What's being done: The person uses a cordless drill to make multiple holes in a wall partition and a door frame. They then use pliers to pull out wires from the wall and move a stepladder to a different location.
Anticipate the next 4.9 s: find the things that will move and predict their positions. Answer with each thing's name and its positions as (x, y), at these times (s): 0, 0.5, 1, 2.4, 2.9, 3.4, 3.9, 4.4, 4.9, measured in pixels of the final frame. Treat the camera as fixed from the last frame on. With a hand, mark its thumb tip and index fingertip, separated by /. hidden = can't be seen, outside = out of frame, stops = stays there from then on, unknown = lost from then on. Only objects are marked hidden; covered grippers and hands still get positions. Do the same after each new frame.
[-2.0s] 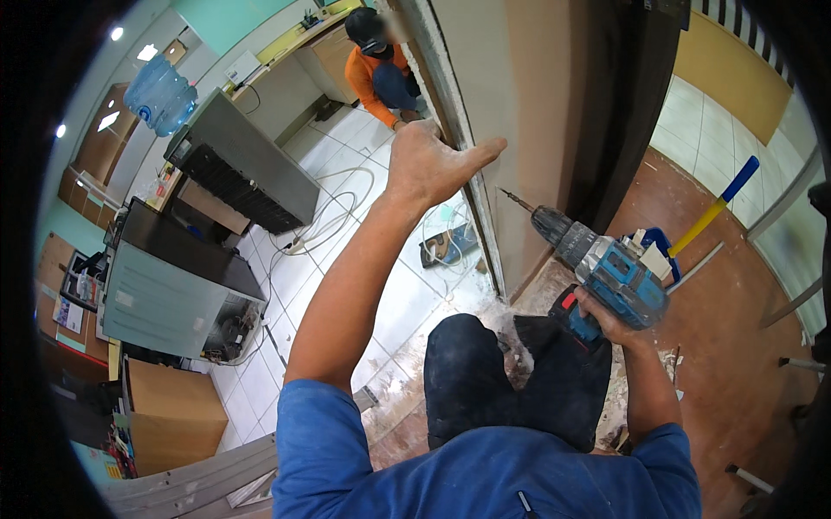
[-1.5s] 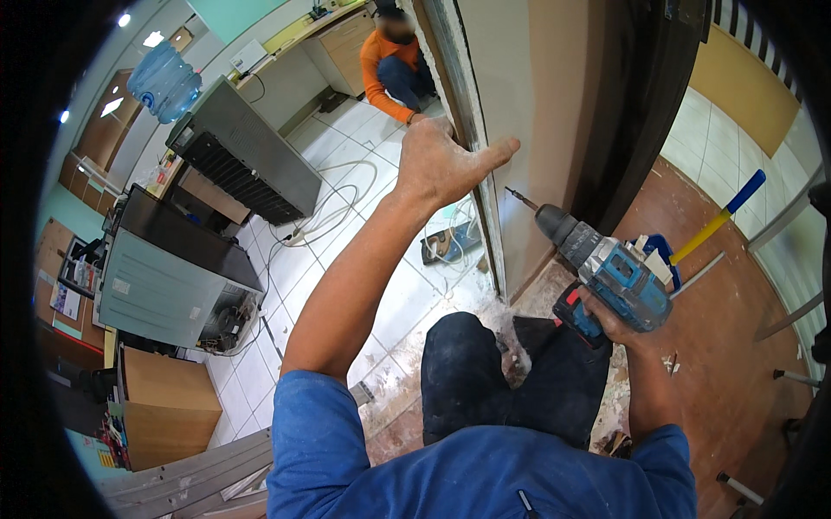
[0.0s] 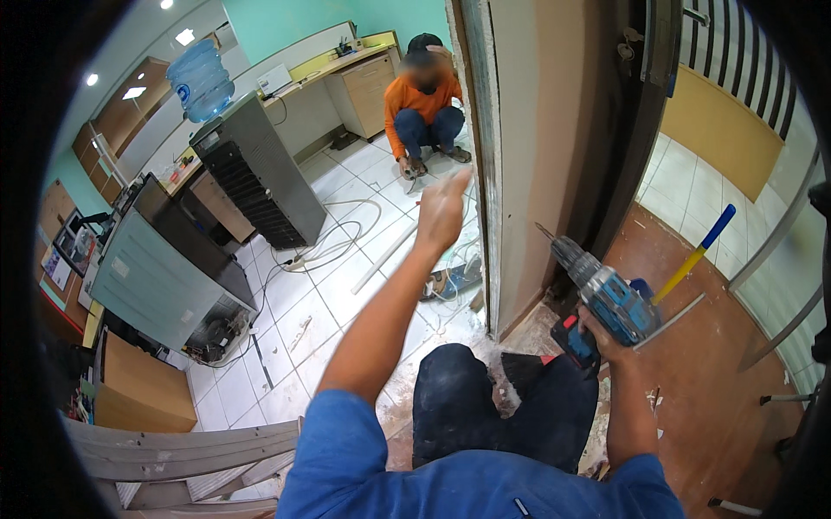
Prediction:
blue cordless drill: (600, 293) (588, 337) (591, 359) (709, 337) (808, 237) hidden hidden outside hidden
left hand: (467, 186)/(473, 185) (495, 312)/(505, 306) (511, 331)/(518, 334) (528, 182)/(566, 193) (566, 13)/(607, 47) unknown
right hand: (582, 310)/(585, 308) (565, 351)/(568, 348) (570, 371)/(572, 368) (681, 386)/(697, 321) (799, 283)/(779, 234) unknown

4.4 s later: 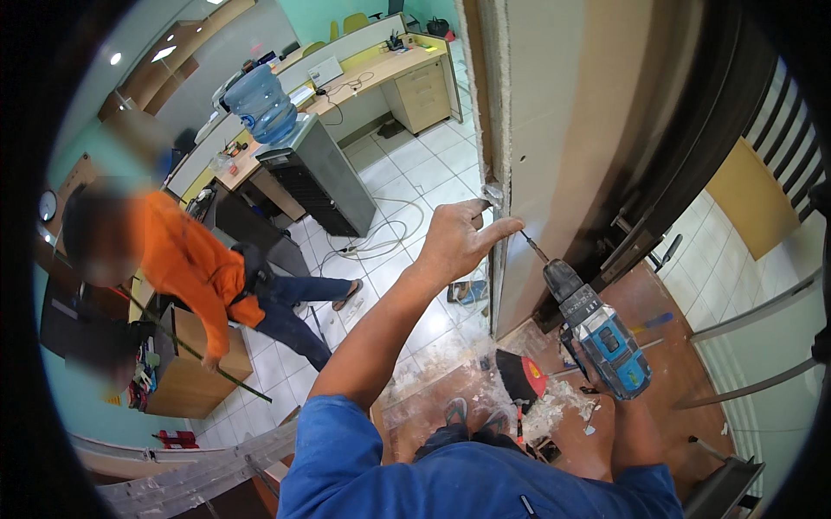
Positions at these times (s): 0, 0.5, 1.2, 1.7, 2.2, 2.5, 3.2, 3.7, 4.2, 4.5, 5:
blue cordless drill: (597, 335) (590, 330) (588, 324) (584, 320) (562, 406) (534, 413) (421, 281) (409, 218) (426, 172) (405, 172) (376, 162)
left hand: (518, 226)/(493, 218) (512, 226)/(486, 225) (514, 226)/(481, 236) (514, 223)/(481, 230) (463, 359)/(473, 349) (463, 360)/(470, 350) (384, 250)/(396, 250) (386, 188)/(398, 191) (424, 144)/(436, 152) (440, 134)/(444, 149) (445, 160)/(441, 169)
right hand: (581, 344)/(579, 328) (575, 346)/(582, 328) (575, 339)/(578, 315) (584, 327)/(587, 305) (542, 421)/(552, 403) (517, 426)/(525, 410) (404, 293)/(410, 284) (396, 235)/(415, 218) (408, 179)/(419, 172) (393, 162)/(405, 167) (375, 150)/(383, 159)

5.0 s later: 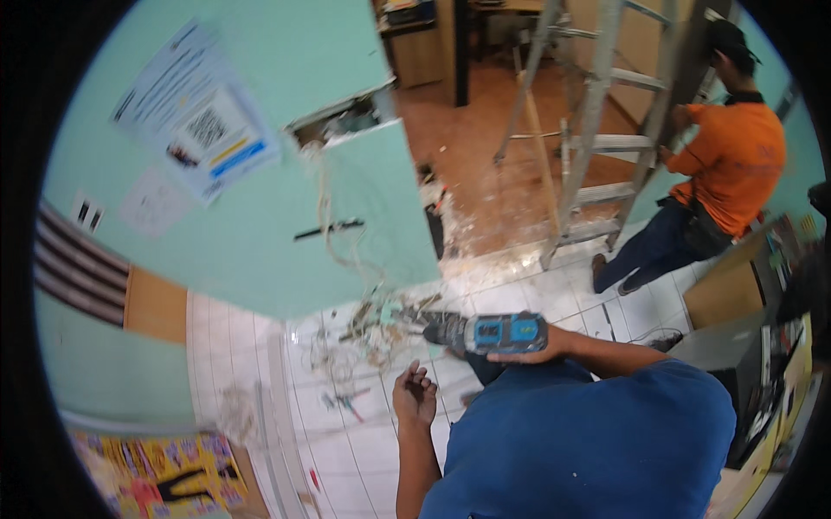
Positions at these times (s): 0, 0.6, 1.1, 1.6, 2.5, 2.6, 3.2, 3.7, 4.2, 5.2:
blue cordless drill: (495, 333) (453, 300) (445, 257) (432, 327) (454, 356) (451, 343) (420, 261) (405, 238) (408, 224) (403, 224)
small black screw: hidden hidden hidden hidden hidden hidden (403, 192) (388, 156) (388, 154) (391, 146)
left hand: (402, 366)/(413, 359) (384, 318)/(392, 313) (383, 274)/(392, 274) (385, 267)/(389, 272) (432, 256)/(436, 266) (433, 243)/(436, 254) (400, 191)/(409, 196) (389, 152)/(398, 159) (390, 151)/(398, 157) (409, 182)/(409, 203)
right hand: (491, 358)/(483, 343) (451, 326)/(445, 308) (437, 279)/(436, 271) (412, 343)/(420, 329) (431, 364)/(444, 350) (433, 357)/(449, 336) (415, 281)/(429, 252) (403, 247)/(418, 218) (407, 227)/(418, 216) (410, 231)/(416, 211)

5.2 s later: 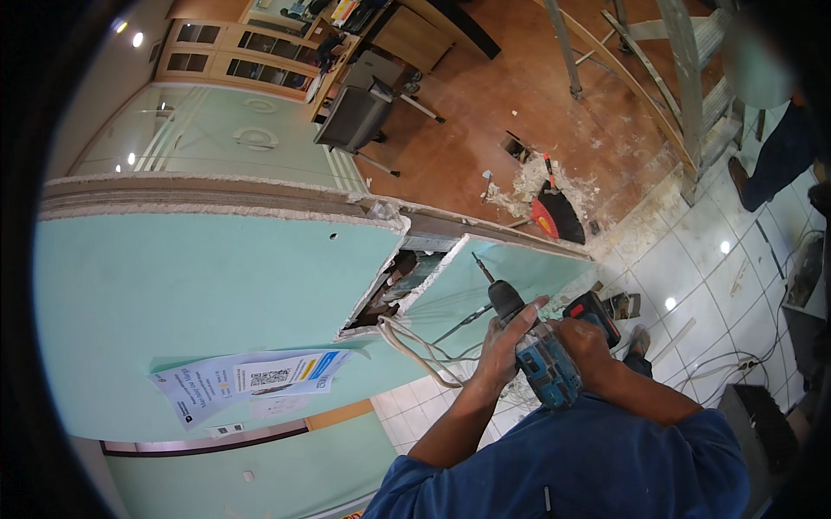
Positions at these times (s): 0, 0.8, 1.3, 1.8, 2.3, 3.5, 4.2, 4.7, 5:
blue cordless drill: (543, 354) (538, 348) (534, 342) (533, 332) (560, 338) (532, 330) (520, 332) stops
small black screw: (474, 256) (474, 252) (472, 249) (470, 248) (470, 248) (463, 248) (461, 244) (460, 240) (460, 236)
left hand: (527, 309)/(537, 305) (518, 299)/(540, 293) (516, 293)/(542, 288) (512, 285)/(538, 281) (493, 303)/(509, 295) (447, 269)/(435, 223) (447, 267)/(434, 220) stops
right hand: (554, 350)/(551, 325) (552, 342)/(548, 315) (547, 342)/(545, 312) (537, 354)/(544, 312) (556, 366)/(558, 324) (535, 344)/(539, 308) (536, 341)/(542, 316) (534, 344)/(542, 318) (530, 346)/(536, 314)

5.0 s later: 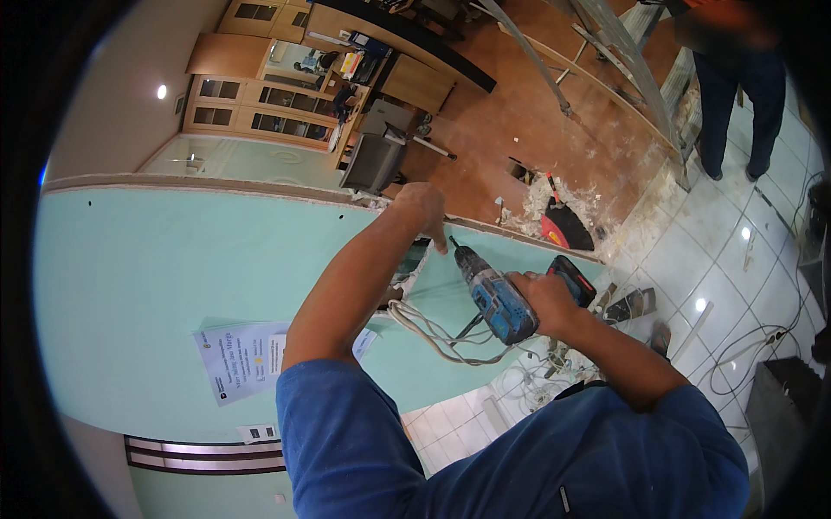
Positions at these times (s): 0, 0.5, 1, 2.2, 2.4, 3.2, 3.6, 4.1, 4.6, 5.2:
blue cordless drill: (499, 300) (564, 304) (618, 315) (608, 353) (606, 358) (613, 323) (594, 312) (586, 315) (582, 315) (575, 312)
small black screw: hidden hidden hidden (533, 296) (538, 297) (575, 274) (560, 272) (555, 268) (553, 265) (550, 265)
left hand: (438, 253)/(424, 220) (480, 193)/(477, 185) (520, 290)/(529, 284) (523, 293)/(531, 294) (529, 294)/(538, 295) (574, 274)/(581, 276) (560, 271)/(565, 274) (567, 278)/(560, 282) (544, 269)/(532, 248) (543, 268)/(529, 245)
right hand: (514, 316)/(514, 286) (558, 327)/(562, 303) (609, 336)/(609, 324) (591, 373)/(590, 363) (591, 377)/(590, 369) (592, 332)/(593, 336) (579, 317)/(576, 317) (571, 316)/(568, 317) (565, 317)/(565, 320) (562, 316)/(563, 312)

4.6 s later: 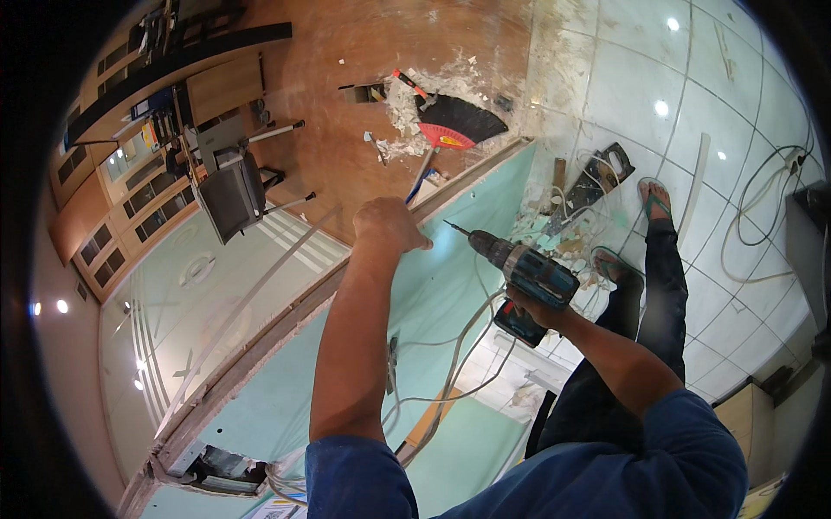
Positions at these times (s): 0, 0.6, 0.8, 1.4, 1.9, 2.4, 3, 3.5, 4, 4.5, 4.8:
blue cordless drill: (532, 272) (521, 267) (518, 266) (516, 263) (513, 259) (533, 253) (588, 273) (622, 271) (632, 266) (626, 276) (630, 276)
left hand: (429, 251)/(395, 227) (428, 248)/(390, 222) (429, 248)/(390, 222) (428, 249)/(390, 224) (428, 249)/(390, 221) (439, 221)/(398, 208) (483, 200)/(473, 186) (468, 192)/(472, 212) (495, 212)/(492, 231) (559, 229)/(557, 212) (558, 215)/(555, 210)
right hand: (507, 293)/(509, 294) (504, 287)/(502, 277) (501, 285)/(498, 274) (503, 284)/(501, 273) (500, 282)/(499, 271) (516, 274)/(517, 262) (565, 288)/(569, 289) (602, 289)/(605, 287) (612, 280)/(614, 282) (608, 293)/(611, 296) (610, 292)/(612, 292)

